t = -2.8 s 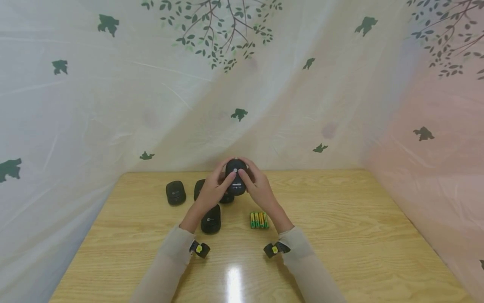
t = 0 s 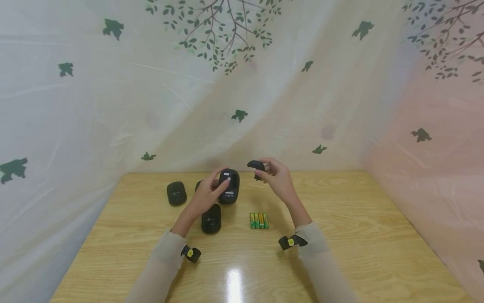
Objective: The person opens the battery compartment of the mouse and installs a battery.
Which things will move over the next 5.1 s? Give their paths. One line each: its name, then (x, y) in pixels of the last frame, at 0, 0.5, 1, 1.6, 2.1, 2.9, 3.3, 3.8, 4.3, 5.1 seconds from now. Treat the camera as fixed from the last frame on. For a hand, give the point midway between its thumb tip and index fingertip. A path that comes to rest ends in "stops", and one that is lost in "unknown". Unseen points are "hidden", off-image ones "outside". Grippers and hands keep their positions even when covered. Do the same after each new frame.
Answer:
black battery cover: (257, 167) (263, 178) (263, 189) (263, 195) stops
right hand: (257, 167) (263, 179) (264, 191) (264, 195) (264, 197) (265, 197) (264, 196) (262, 205) (264, 216) (267, 219)

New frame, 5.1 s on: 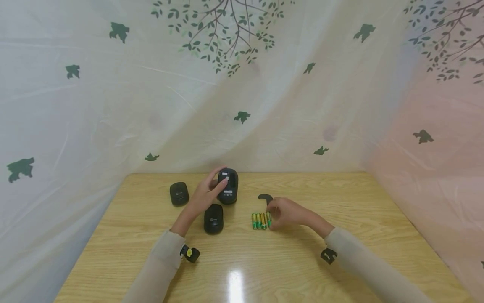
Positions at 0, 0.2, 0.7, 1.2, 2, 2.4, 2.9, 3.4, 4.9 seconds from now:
black wireless mouse: (228, 184) (228, 184) (228, 184) (230, 185) (233, 186) (235, 186) (238, 185) (239, 183) (242, 185)
green and yellow battery: (269, 220) (269, 215) (266, 194) (258, 184) (246, 174) (244, 176) (245, 176) (245, 179) (247, 181)
left hand: (228, 174) (228, 174) (229, 174) (229, 173) (235, 174) (237, 174) (239, 173) (239, 172) (243, 174)
right hand: (269, 220) (270, 216) (265, 197) (256, 183) (247, 171) stops

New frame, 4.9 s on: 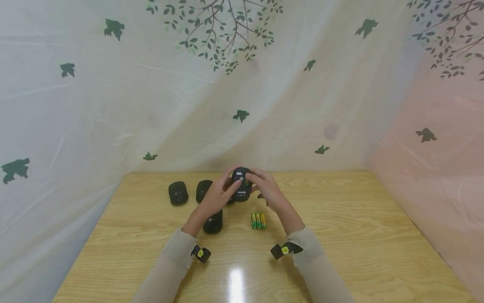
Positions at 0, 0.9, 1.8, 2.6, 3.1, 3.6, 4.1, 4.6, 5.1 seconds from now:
black battery cover: (262, 198) (262, 198) (262, 198) (262, 198) (264, 200) (262, 201) (259, 201) (256, 183) (251, 172)
left hand: (242, 174) (243, 174) (237, 174) (231, 176) (232, 176) (233, 176) stops
right hand: (246, 171) (246, 173) (250, 172) (265, 190) (266, 196) (264, 198) (261, 199) (256, 183) (250, 173)

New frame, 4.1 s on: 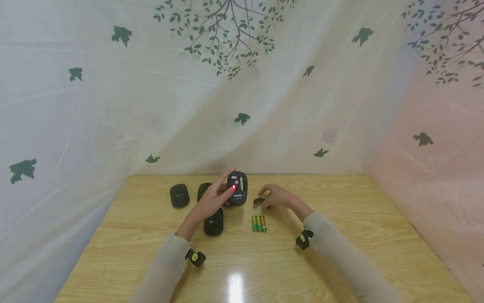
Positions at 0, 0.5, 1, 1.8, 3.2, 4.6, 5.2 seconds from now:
black wireless mouse: (237, 189) (238, 190) (239, 190) (239, 191) (240, 188) (238, 187) (226, 188)
black battery cover: (260, 201) (258, 184) (254, 171) (245, 172) (241, 175) (239, 175) (227, 182)
left hand: (235, 180) (236, 180) (237, 180) (237, 181) (238, 178) (235, 178) (223, 187)
right hand: (262, 201) (257, 185) (251, 175) (242, 174) (242, 176) (243, 186) (232, 188)

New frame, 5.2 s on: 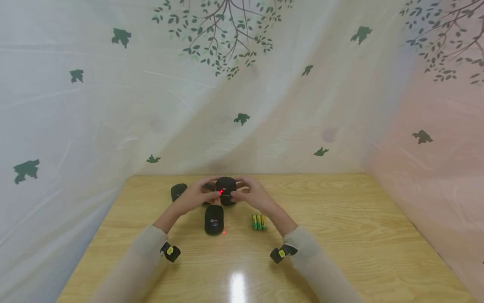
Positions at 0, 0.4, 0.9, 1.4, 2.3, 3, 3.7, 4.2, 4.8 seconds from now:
black wireless mouse: (226, 188) (216, 193) (204, 201) (192, 207) (189, 217) (188, 221) stops
left hand: (223, 186) (216, 195) (205, 203) (192, 208) (189, 220) (189, 222) (189, 224) (197, 210) (219, 190)
right hand: (231, 187) (222, 193) (209, 202) (197, 207) (192, 218) (191, 220) (192, 221) (198, 210) (229, 188)

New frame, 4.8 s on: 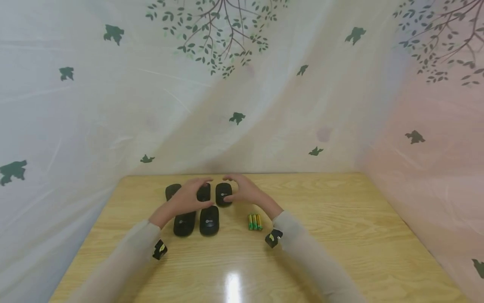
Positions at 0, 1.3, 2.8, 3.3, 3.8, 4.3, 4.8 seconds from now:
black wireless mouse: (224, 194) (223, 193) (228, 183) (234, 175) (240, 175) (240, 175) (244, 174)
left hand: (214, 191) (223, 193) (228, 184) (237, 178) (239, 169) (238, 164) (242, 164)
right hand: (224, 189) (227, 194) (232, 184) (238, 175) (244, 167) (244, 163) (245, 163)

